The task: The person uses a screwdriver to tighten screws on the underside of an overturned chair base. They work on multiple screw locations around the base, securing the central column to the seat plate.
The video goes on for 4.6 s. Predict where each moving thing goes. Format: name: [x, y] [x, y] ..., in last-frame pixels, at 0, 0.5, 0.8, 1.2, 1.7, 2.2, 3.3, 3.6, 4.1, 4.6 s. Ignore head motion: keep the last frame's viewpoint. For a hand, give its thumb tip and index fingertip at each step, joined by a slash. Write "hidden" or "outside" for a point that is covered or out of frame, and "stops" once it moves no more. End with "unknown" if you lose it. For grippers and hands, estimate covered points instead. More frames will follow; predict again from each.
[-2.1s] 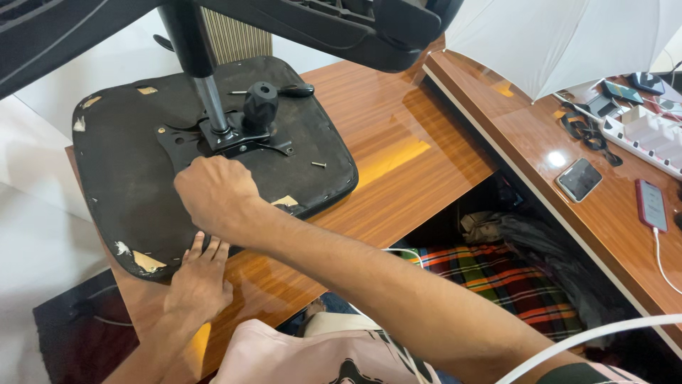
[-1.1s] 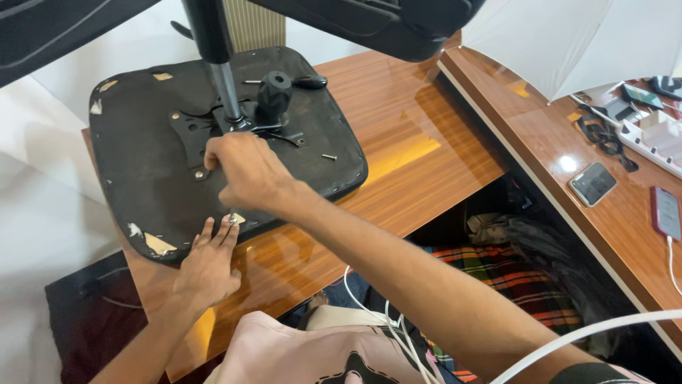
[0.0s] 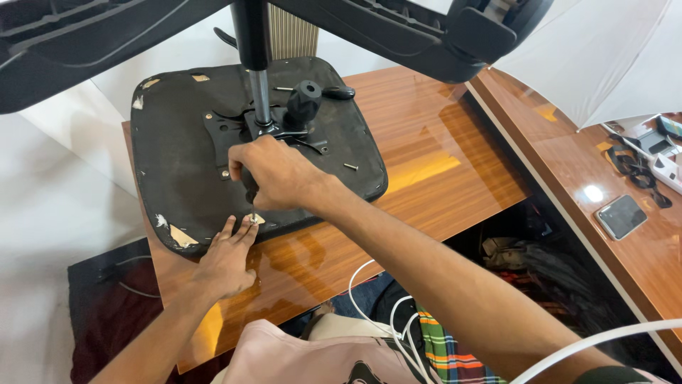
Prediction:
left hand: [248, 274]/[253, 222] [251, 261]/[255, 220] [245, 259]/[256, 218] [250, 250]/[254, 221] [247, 249]/[247, 232] [249, 249]/[244, 242] [251, 249]/[245, 243] [252, 248]/[247, 241] [247, 250]/[244, 237] [247, 250]/[246, 229]
right hand: [260, 194]/[245, 174] [245, 180]/[250, 167] [246, 181]/[257, 172] [238, 200]/[232, 181] [239, 196]/[245, 188] [237, 212]/[223, 187] [239, 212]/[230, 180] [241, 212]/[233, 180] [242, 219]/[238, 182] [244, 217]/[246, 183]

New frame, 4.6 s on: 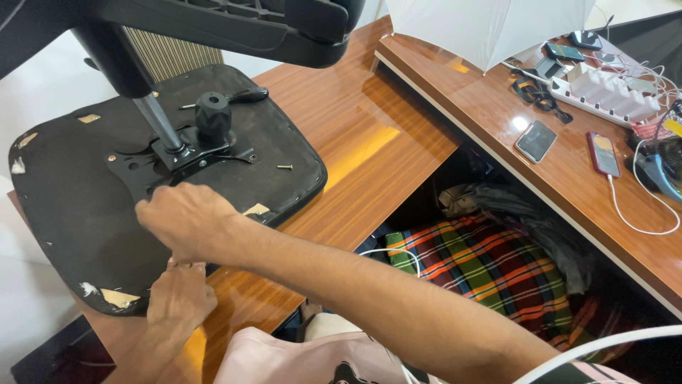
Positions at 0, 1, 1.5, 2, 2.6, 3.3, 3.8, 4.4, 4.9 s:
black-handled screwdriver: hidden [125, 225] [135, 245] [147, 238] [141, 228] [140, 221] [153, 220] [158, 236] [157, 233]
left hand: [200, 284]/[193, 263] [200, 291]/[195, 272] [203, 293]/[198, 289] [205, 291]/[198, 296] [203, 294]/[194, 284] [201, 296]/[192, 276] [207, 304]/[196, 256] [216, 311]/[202, 256] [212, 310]/[203, 259]
right hand: [174, 255]/[165, 221] [129, 249]/[111, 216] [123, 265]/[101, 248] [130, 255]/[101, 232] [129, 244]/[99, 221] [149, 231]/[101, 217] [156, 228]/[104, 206] [159, 229]/[118, 211] [168, 228]/[128, 210]

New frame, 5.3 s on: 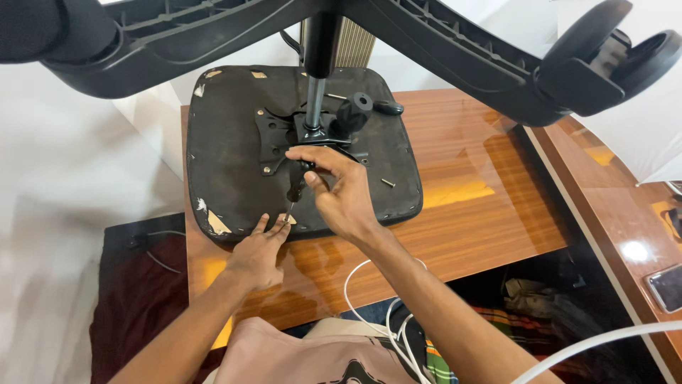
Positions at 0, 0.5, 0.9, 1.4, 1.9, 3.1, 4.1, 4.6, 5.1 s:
black-handled screwdriver: [294, 187] [299, 191] [352, 171] [377, 184] [380, 191] [342, 263] [330, 198] [322, 197] [308, 192]
left hand: [274, 272]/[284, 223] [273, 272]/[284, 221] [272, 275]/[284, 220] [271, 272]/[282, 221] [273, 273]/[281, 226] [274, 274]/[281, 226] [282, 221]/[276, 203] [278, 220]/[282, 214] [278, 222]/[282, 217]
right hand: [307, 176]/[290, 151] [306, 187]/[295, 158] [356, 172]/[362, 143] [380, 180]/[389, 154] [384, 190]/[395, 165] [353, 307]/[325, 293] [337, 201]/[351, 176] [326, 202]/[336, 175] [310, 197]/[316, 163]

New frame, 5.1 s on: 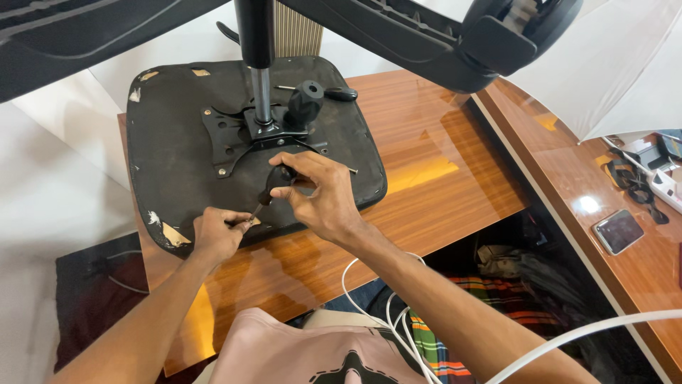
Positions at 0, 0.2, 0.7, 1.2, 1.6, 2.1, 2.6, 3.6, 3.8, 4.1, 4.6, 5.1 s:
black-handled screwdriver: [270, 189] [265, 189] [229, 187] [234, 187] [231, 189] [230, 195] [226, 195] [220, 193] [226, 194] [228, 195] [231, 200] [235, 185]
left hand: [248, 223]/[251, 218] [248, 224]/[251, 219] [252, 224]/[244, 229] [252, 226]/[243, 229] [251, 224]/[243, 221] [238, 224]/[241, 220] [237, 222]/[238, 226] [248, 224]/[239, 223] [249, 220]/[241, 227] [250, 228]/[242, 229] [252, 230]/[242, 232] [250, 225]/[246, 221]
right hand: [273, 193]/[274, 158] [272, 194]/[268, 160] [211, 198]/[214, 165] [207, 200]/[204, 157] [224, 207]/[208, 158] [218, 216]/[203, 167] [217, 220]/[197, 169] [215, 216]/[192, 163] [228, 213]/[201, 162] [218, 217]/[202, 163] [220, 219]/[202, 171] [234, 203]/[222, 148]

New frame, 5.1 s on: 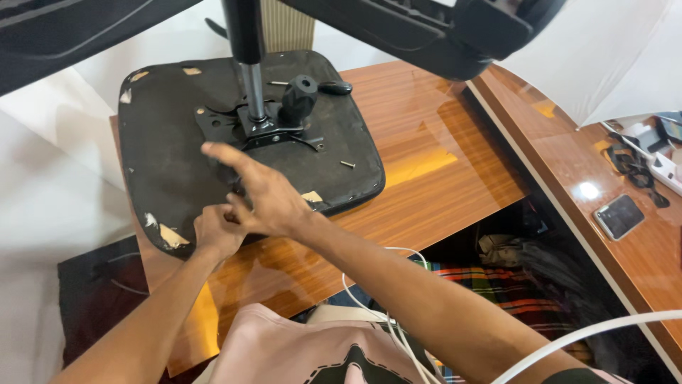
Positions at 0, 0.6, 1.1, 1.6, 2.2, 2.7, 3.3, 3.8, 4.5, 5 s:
black-handled screwdriver: [231, 181] [239, 178] [236, 178] [241, 172] [241, 179] [234, 187] [222, 188] [217, 185] [238, 178] [240, 169]
left hand: [248, 221]/[244, 217] [248, 226]/[248, 213] [250, 232]/[247, 214] [248, 233]/[249, 214] [248, 233]/[247, 212] [246, 226]/[244, 218] [249, 214]/[239, 221] [251, 227]/[245, 218] [248, 237]/[244, 211] [247, 239]/[248, 213]
right hand: [230, 199]/[216, 144] [231, 196]/[222, 144] [227, 197]/[217, 148] [241, 189]/[223, 137] [241, 194]/[226, 151] [224, 206]/[207, 156] [225, 213]/[193, 163] [226, 209]/[190, 159] [235, 198]/[224, 142] [235, 186]/[223, 126]

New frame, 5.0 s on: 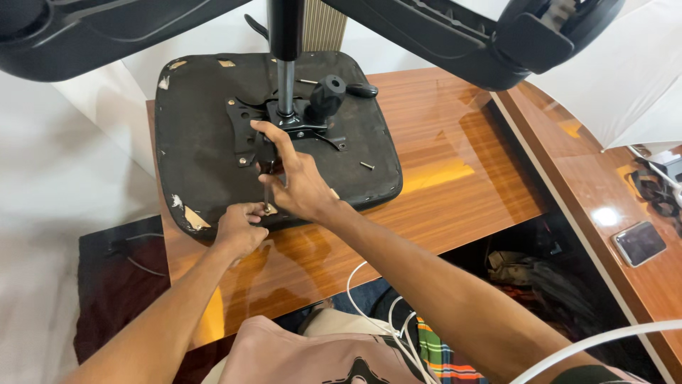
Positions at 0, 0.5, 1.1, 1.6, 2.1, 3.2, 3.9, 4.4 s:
black-handled screwdriver: [266, 163] [257, 172] [251, 172] [245, 177] [256, 172] [250, 173] [258, 174] [248, 174]
right hand: [259, 180]/[255, 119] [247, 190]/[234, 130] [247, 193]/[230, 133] [244, 197]/[219, 144] [246, 195]/[235, 133] [248, 198]/[227, 137] [251, 195]/[240, 135] [249, 200]/[229, 141]

